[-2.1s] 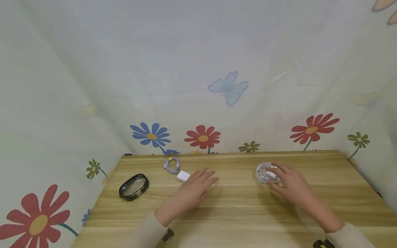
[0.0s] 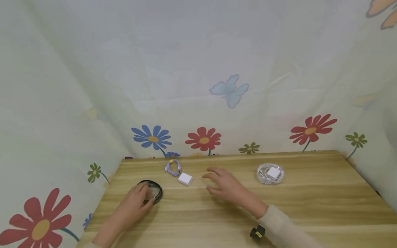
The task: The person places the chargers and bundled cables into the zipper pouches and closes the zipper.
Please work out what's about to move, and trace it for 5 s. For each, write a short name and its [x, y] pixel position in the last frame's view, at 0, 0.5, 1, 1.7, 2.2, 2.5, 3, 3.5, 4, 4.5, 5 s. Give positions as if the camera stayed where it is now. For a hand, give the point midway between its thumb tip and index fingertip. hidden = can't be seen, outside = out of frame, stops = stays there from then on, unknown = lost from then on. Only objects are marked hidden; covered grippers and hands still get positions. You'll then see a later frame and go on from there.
black zipper pouch with clear lid: [149, 192] [149, 190] [151, 187] [152, 183] stops
left hand: [151, 195] [151, 185] [156, 183] [153, 181] [151, 182] [150, 181] [150, 179] stops
right hand: [202, 180] [186, 178] [176, 173] [168, 166] [167, 166] [165, 168] [166, 167] [167, 169] [172, 171] [169, 167] [169, 166]

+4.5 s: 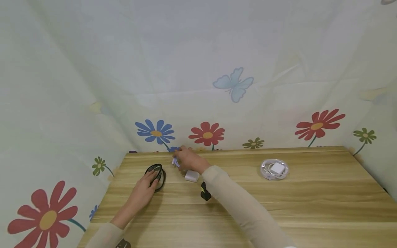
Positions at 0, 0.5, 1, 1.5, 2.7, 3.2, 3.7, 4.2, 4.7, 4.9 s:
coiled purple cable with yellow tie: [176, 162] [175, 161] [171, 165] [167, 168] [164, 175] [160, 178] stops
right hand: [173, 162] [172, 161] [169, 164] [166, 167] [165, 176] [160, 180] [163, 177] [159, 177] [170, 171] [177, 168]

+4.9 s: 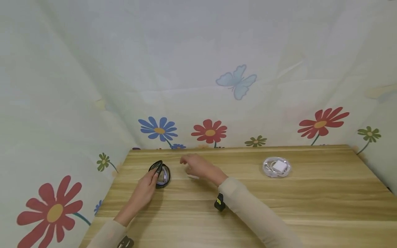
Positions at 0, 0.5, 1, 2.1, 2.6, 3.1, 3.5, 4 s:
white charger block: [194, 176] [192, 172] [193, 172] [190, 172] [183, 170] [178, 170] [177, 172] [170, 169]
right hand: [180, 166] [186, 170] [187, 171] [185, 170] [179, 169] [174, 169] [173, 171] [166, 170]

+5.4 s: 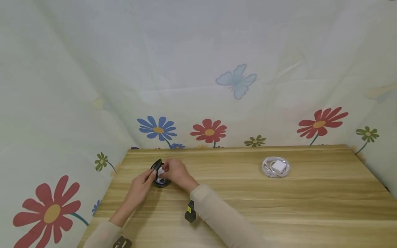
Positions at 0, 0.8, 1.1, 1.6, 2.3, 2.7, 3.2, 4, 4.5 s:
black zipper pouch with clear lid: [161, 174] [166, 173] [168, 173] [169, 173] [172, 176] [179, 177] [177, 179] [191, 176] [191, 175]
white charger block: [161, 172] [166, 172] [169, 173] [169, 174] [172, 177] [179, 176] [177, 179] [189, 173] [189, 172]
left hand: [154, 168] [159, 174] [164, 173] [166, 175] [171, 176] [178, 176] [173, 174] [187, 174] [187, 171]
right hand: [159, 172] [172, 167] [173, 166] [174, 168] [180, 169] [185, 164] [189, 164] [198, 172] [199, 177]

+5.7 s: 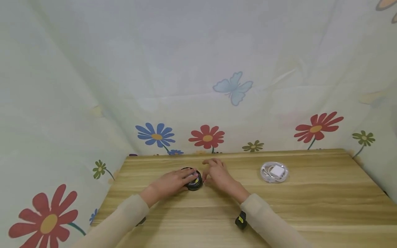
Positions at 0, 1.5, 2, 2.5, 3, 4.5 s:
left hand: [190, 181] [190, 183] [194, 183] [195, 182] [194, 181] [195, 188]

